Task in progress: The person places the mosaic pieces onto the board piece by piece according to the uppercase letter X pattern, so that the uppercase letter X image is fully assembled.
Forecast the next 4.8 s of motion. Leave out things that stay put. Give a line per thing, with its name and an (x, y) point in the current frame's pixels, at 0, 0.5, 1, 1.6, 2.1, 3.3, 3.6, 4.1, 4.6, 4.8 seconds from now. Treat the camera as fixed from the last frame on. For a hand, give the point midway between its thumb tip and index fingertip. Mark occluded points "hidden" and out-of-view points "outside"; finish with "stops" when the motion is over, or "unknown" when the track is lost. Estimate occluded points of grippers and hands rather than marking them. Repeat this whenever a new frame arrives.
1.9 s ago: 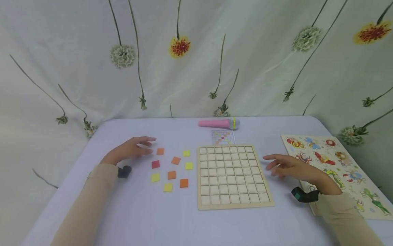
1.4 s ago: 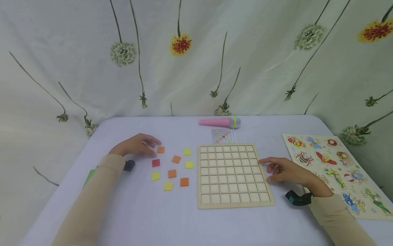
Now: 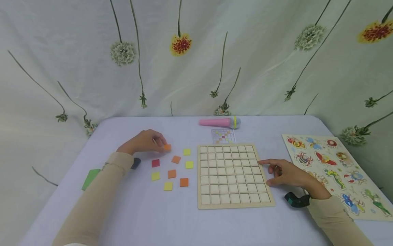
orange square mosaic tile: (167, 148) (176, 147) (187, 147) (200, 149) (207, 152) (212, 156) stops
left hand: (157, 148) (167, 148) (177, 148) (189, 150) (197, 153) (201, 155) (201, 154) (193, 150) (183, 147) (179, 147)

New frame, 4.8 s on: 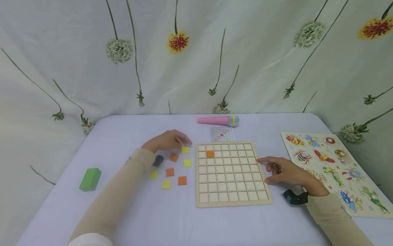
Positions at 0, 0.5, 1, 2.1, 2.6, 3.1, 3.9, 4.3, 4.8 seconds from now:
yellow square mosaic tile: (185, 150) (185, 150) (185, 148) (206, 142) (220, 146) (233, 145) (242, 150) stops
left hand: (178, 146) (177, 149) (175, 148) (197, 143) (212, 147) (225, 146) (234, 150) (233, 153) (234, 153)

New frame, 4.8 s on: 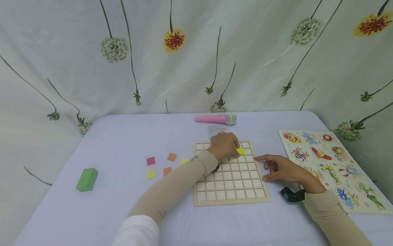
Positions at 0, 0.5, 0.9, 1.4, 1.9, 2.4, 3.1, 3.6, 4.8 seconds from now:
orange square mosaic tile: (172, 156) (172, 156) (172, 156) (172, 156) (172, 156) (172, 156) (172, 156) (172, 157) (185, 151)
left hand: (231, 152) (229, 147) (219, 148) (201, 153) (179, 147) (168, 144) (165, 151) (163, 156) (175, 152)

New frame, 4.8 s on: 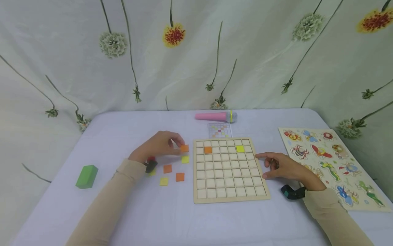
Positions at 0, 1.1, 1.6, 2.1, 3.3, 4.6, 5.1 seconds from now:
orange square mosaic tile: (185, 148) (207, 153) (213, 157) (216, 156) stops
left hand: (175, 150) (198, 155) (202, 157) (206, 157) (192, 155) (175, 156) (176, 155)

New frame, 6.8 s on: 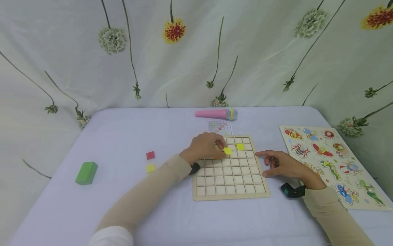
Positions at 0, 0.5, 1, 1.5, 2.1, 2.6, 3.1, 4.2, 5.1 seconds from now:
left hand: (218, 152) (222, 153) (223, 154) (221, 154) (206, 152) (188, 147) (164, 138) (142, 153) (146, 153)

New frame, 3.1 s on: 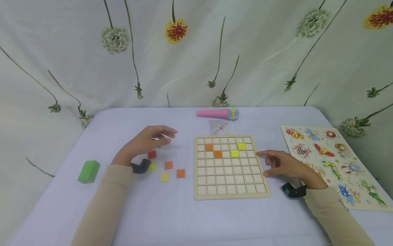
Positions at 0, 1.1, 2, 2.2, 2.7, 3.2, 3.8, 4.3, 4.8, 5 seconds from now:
red square mosaic tile: (152, 154) (152, 154) (158, 151) (159, 149) (168, 143) (181, 144) (199, 148) (211, 154) (221, 157) (224, 159)
left hand: (165, 137) (144, 152) (147, 152) (149, 150) (157, 145) (170, 146) (189, 151) (200, 154) (210, 159) (212, 160)

